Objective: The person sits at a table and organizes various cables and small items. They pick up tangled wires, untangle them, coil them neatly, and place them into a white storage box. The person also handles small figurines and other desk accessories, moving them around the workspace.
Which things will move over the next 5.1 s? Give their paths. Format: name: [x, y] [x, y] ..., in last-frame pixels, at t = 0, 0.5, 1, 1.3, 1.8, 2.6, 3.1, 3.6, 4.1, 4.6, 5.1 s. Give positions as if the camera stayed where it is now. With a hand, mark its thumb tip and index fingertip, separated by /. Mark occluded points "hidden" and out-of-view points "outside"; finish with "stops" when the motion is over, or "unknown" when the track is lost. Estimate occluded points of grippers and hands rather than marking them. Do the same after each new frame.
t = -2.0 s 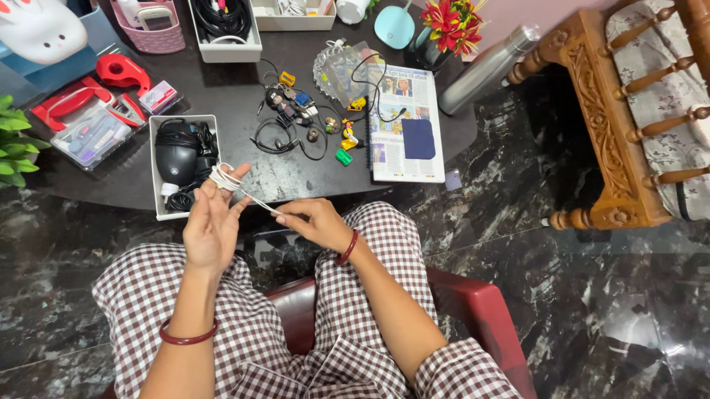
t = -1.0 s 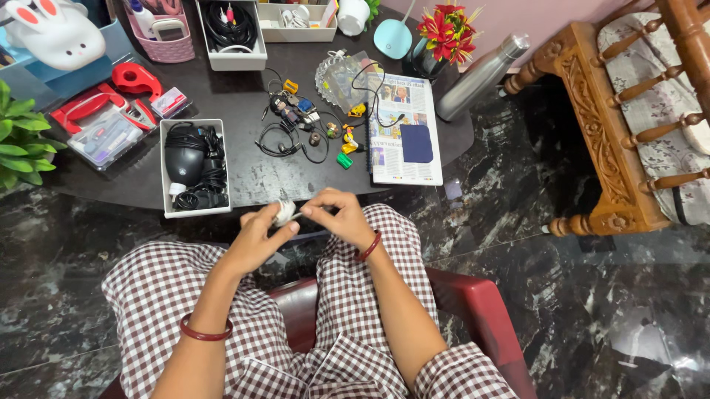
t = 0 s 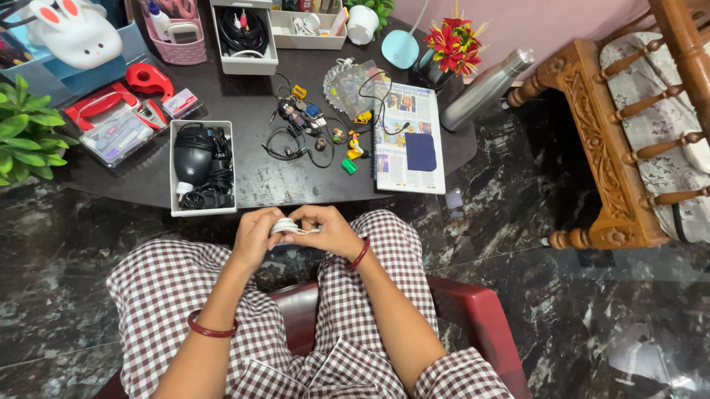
long white cable: [285, 227] [295, 218] [290, 222] [287, 219] [288, 220] [289, 217] [285, 219] [281, 214] [272, 209] [278, 210] [271, 211]
left hand: [275, 213]/[285, 229] [301, 235]/[295, 204] [289, 221]/[296, 212] [281, 213]/[291, 207] [284, 212]/[290, 207] [282, 211]/[284, 202] [280, 212]/[282, 205] [276, 209]/[275, 201] [269, 205]/[267, 197] [275, 207]/[273, 199] [266, 202]/[263, 195]
right hand: [290, 241]/[288, 226] [305, 218]/[301, 212] [322, 205]/[317, 202] [318, 200]/[315, 197] [301, 215]/[297, 207] [302, 204]/[293, 206] [300, 210]/[290, 212] [298, 209]/[287, 202] [273, 230]/[279, 207] [279, 225]/[286, 212] [314, 216]/[312, 209]

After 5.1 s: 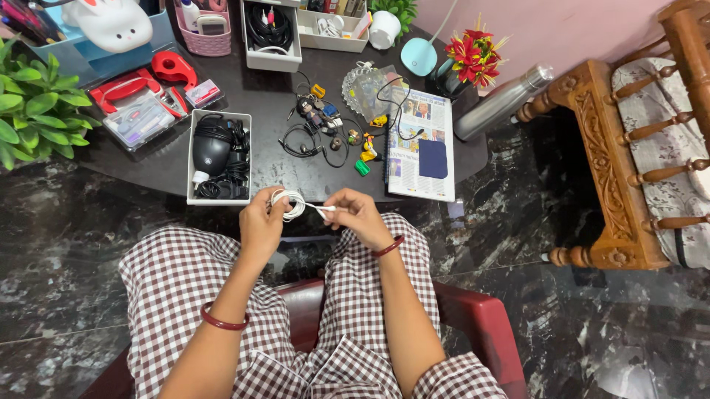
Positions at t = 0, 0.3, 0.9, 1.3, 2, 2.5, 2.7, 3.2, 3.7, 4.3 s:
long white cable: [288, 205] [296, 207] [298, 206] [304, 205] [305, 205] [298, 195] [299, 193] [297, 189] [301, 187] [298, 182]
left hand: [285, 196]/[282, 188] [292, 199]/[294, 194] [293, 197]/[292, 190] [297, 197]/[297, 190] [298, 194]/[305, 188] [295, 191]/[292, 181] [295, 190]/[295, 182] [293, 183]/[289, 177] [299, 185]/[294, 171] [295, 183]/[294, 174]
right hand: [330, 213]/[328, 206] [332, 205]/[332, 197] [309, 209]/[302, 202] [315, 203]/[310, 197] [323, 197]/[306, 202] [313, 200]/[308, 185] [305, 200]/[302, 183] [312, 196]/[305, 183] [316, 190]/[308, 181] [302, 188]/[298, 177]

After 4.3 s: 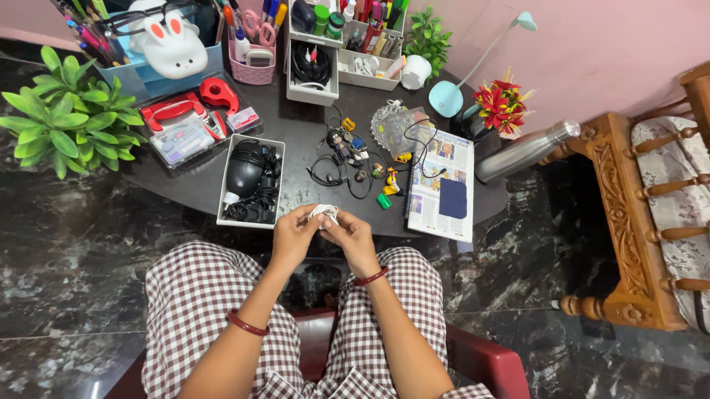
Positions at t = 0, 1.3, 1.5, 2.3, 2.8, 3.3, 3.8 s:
long white cable: [324, 215] [341, 71] [324, 60] [319, 68] [312, 55] [303, 66] [306, 71]
left hand: [321, 216]/[321, 206] [341, 148]/[341, 142] [341, 147]/[342, 140] [339, 144]/[341, 140] stops
right hand: [328, 222]/[324, 209] [342, 78]/[351, 56] [327, 64]/[333, 40] [329, 71]/[326, 56] [321, 55]/[319, 40] [317, 64]/[313, 54] [325, 68]/[315, 58]

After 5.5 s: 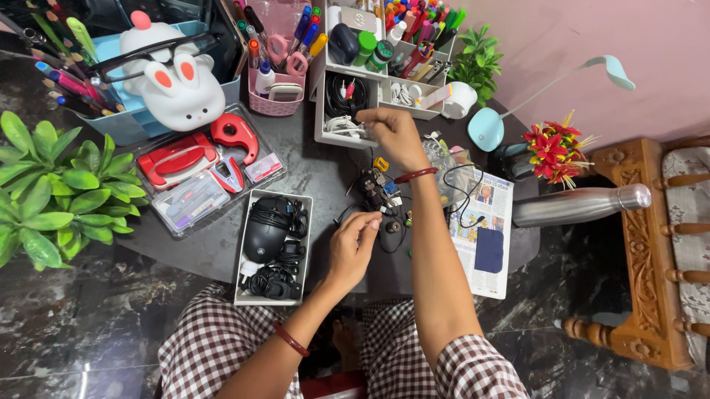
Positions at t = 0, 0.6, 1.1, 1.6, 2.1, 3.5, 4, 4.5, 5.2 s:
dark figurine keychain: [374, 192] [374, 192] [374, 192] [374, 192] [374, 192] [398, 238] [410, 274] [490, 252] [492, 274]
left hand: [375, 222]/[378, 213] [376, 222]/[379, 215] [375, 222]/[378, 215] [368, 225]/[371, 218] [350, 248]/[344, 232] [386, 260]/[365, 222] [407, 292]/[405, 266] [404, 294]/[403, 274] [384, 280]/[376, 260]
right hand: [373, 127]/[360, 116] [366, 131]/[352, 117] [370, 132]/[355, 115] [423, 181]/[416, 169] [406, 236]/[402, 227] [434, 231]/[436, 213] [425, 255]/[412, 240] [480, 259]/[508, 249] [410, 282]/[444, 244]

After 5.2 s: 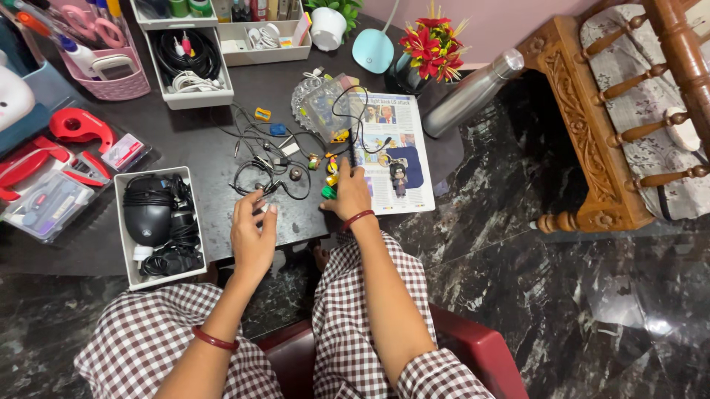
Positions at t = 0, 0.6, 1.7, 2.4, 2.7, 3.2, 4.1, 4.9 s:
clear plastic box: [332, 110] [332, 110] [415, 107] [387, 126] stops
round glass bowl: [317, 102] [317, 102] [317, 102] [317, 102] [317, 102] [319, 103] [272, 103] [272, 103]
bunch of pastel erasers: [349, 83] [349, 83] [349, 83] [349, 83] [349, 83] [349, 83] [349, 83] [334, 74]
left hand: [272, 208]/[261, 192] [269, 207]/[255, 190] [268, 204]/[255, 187] [273, 211]/[238, 188] [274, 213]/[234, 186] [277, 209]/[237, 182] stops
right hand: [324, 208]/[346, 162] [319, 152]/[328, 135] [421, 130]/[410, 134] [297, 152]/[317, 117] [271, 180]/[283, 147] [320, 134]/[332, 120] [302, 85]/[299, 76] [325, 77]/[343, 56]

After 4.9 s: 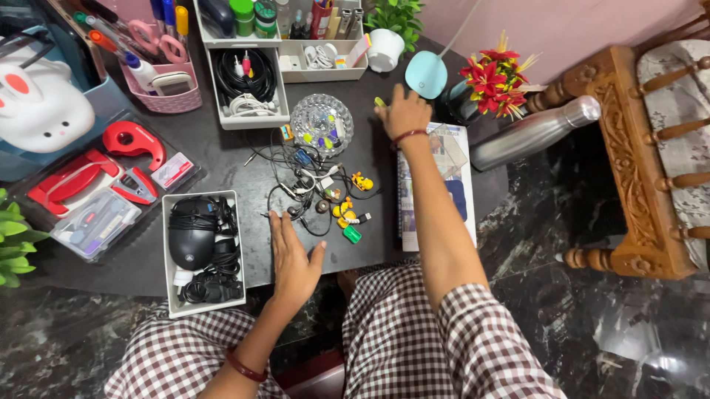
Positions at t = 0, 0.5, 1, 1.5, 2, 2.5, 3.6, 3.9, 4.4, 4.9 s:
newspaper-covered spiral notebook: [446, 186] [446, 186] [433, 190] stops
bunch of pastel erasers: [383, 104] [367, 105] [359, 140] [349, 181] [354, 179] stops
short white cable: [321, 180] [321, 180] [321, 180] [321, 180] [321, 180] [321, 180] [297, 255] [306, 301] [311, 306] [311, 275]
left hand: [323, 245]/[282, 213] [324, 245]/[286, 214] [321, 247]/[284, 216] [318, 245]/[280, 216] [315, 246]/[277, 217] [312, 246]/[272, 218] [290, 264]/[289, 241] [295, 284]/[310, 272] [297, 304]/[314, 304] [300, 303]/[297, 304]
right hand: [377, 109]/[397, 88] [359, 112]/[370, 98] [348, 143]/[353, 125] [348, 194]/[359, 172] [373, 204]/[387, 185] [335, 190]/[328, 173] [331, 292]/[319, 285] [316, 336]/[309, 331] [312, 322]/[313, 314] [340, 278]/[334, 275]

